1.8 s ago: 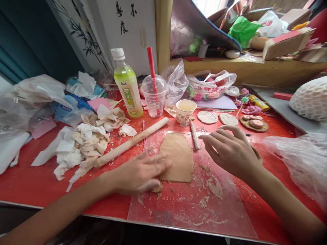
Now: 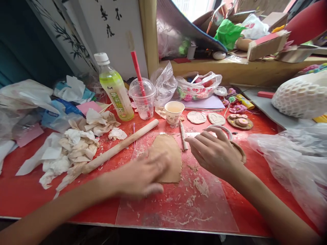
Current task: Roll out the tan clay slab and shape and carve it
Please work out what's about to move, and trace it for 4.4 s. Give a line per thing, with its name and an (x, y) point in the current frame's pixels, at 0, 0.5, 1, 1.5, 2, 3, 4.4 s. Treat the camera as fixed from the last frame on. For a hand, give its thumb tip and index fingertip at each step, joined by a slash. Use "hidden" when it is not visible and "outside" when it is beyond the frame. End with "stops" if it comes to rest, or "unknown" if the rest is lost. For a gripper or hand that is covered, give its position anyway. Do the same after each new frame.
gray clay carving knife: (183, 135) (183, 135) (183, 135) (183, 135) (183, 135) (183, 135) (208, 132)
left hand: (163, 185)/(172, 160) (171, 175)/(177, 154) (176, 170)/(183, 152) (184, 214)/(200, 180) (146, 130)/(158, 126) (149, 137)/(153, 129) (152, 144)/(158, 134)
right hand: (191, 145)/(188, 144) (193, 144)/(189, 143) (195, 142)/(190, 142) (196, 140)/(191, 141) (189, 133)/(184, 134) (182, 144)/(193, 150) (211, 119)/(212, 125)

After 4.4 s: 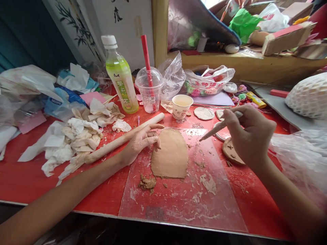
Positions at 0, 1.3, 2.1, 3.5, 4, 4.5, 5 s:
gray clay carving knife: (220, 127) (211, 129) (212, 130) (217, 129) (210, 131) (212, 130) (209, 130)
left hand: (159, 137)/(164, 128) (159, 139)/(166, 133) (159, 140)/(167, 134) (161, 141)/(168, 137) stops
right hand: (226, 112)/(225, 119) (213, 119)/(217, 123) (216, 121)/(218, 127) (219, 120)/(223, 125) (213, 122)/(217, 128) (213, 120)/(216, 127) (206, 123)/(211, 131)

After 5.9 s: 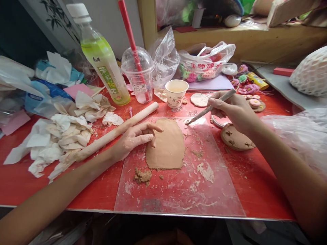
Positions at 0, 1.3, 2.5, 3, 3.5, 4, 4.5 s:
gray clay carving knife: (211, 108) (211, 108) (203, 108) stops
round tan clay dish with star decorations: (238, 137) (238, 137) (238, 137) (238, 137) (240, 136) (245, 141) (248, 143)
left hand: (153, 135)/(161, 132) (154, 137)/(162, 135) (154, 137)/(162, 136) (154, 137)/(161, 137) stops
right hand: (208, 101)/(210, 107) (213, 101)/(217, 104) (232, 89)/(230, 96) (224, 118)/(232, 123) (227, 114)/(244, 126) (239, 131)/(240, 133) (251, 133)/(235, 134)

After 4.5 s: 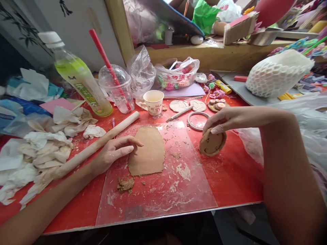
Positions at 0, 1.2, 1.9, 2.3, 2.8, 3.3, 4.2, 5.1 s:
round tan clay dish with star decorations: (213, 142) (142, 142) (149, 143) (149, 144) (149, 147) (150, 154) (147, 142) (154, 161)
left hand: (133, 146)/(140, 145) (132, 136)/(136, 133) (126, 136)/(128, 130) (136, 142)/(143, 134) (137, 141)/(143, 137) (139, 144)/(145, 143) (131, 140)/(140, 134) (140, 147)/(143, 155)
right hand: (212, 133)/(204, 135) (153, 135)/(144, 128) (158, 130)/(149, 129) (157, 131)/(148, 129) (155, 133)/(147, 129) (155, 137)/(149, 131) (162, 120)/(144, 127) (153, 139)/(148, 149)

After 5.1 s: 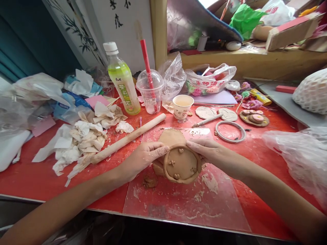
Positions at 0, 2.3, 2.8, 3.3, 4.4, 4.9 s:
round tan clay dish with star decorations: (182, 164) (258, 156) (251, 156) stops
left hand: (171, 148)/(172, 156) (158, 130)/(164, 135) (159, 132)/(162, 135) (152, 139)/(164, 133) (155, 133)/(159, 131) (156, 146)/(168, 148)
right hand: (186, 142)/(176, 152) (258, 137)/(250, 146) outside/(293, 121) (187, 131)/(179, 116) (187, 139)/(182, 126) (180, 148)/(170, 136)

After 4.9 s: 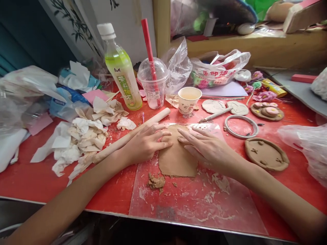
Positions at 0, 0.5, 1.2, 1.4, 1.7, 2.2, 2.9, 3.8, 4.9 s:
gray clay carving knife: (216, 115) (216, 115) (216, 115) (216, 115) (216, 115) (216, 117) (186, 144) (211, 136) (215, 141)
left hand: (161, 144)/(174, 146) (161, 146)/(168, 152) (164, 145)/(169, 149) (164, 145)/(172, 147) (167, 148)/(171, 148) (166, 148)/(169, 148) (171, 146)/(165, 140) (157, 131)/(159, 127) (156, 133)/(149, 135)
right hand: (188, 146)/(176, 134) (192, 146)/(179, 133) (203, 131)/(195, 113) (216, 123)/(205, 111) (218, 122)/(210, 114) (217, 118)/(213, 114) (192, 149)/(184, 142) (209, 129)/(197, 121) (197, 148)/(204, 158)

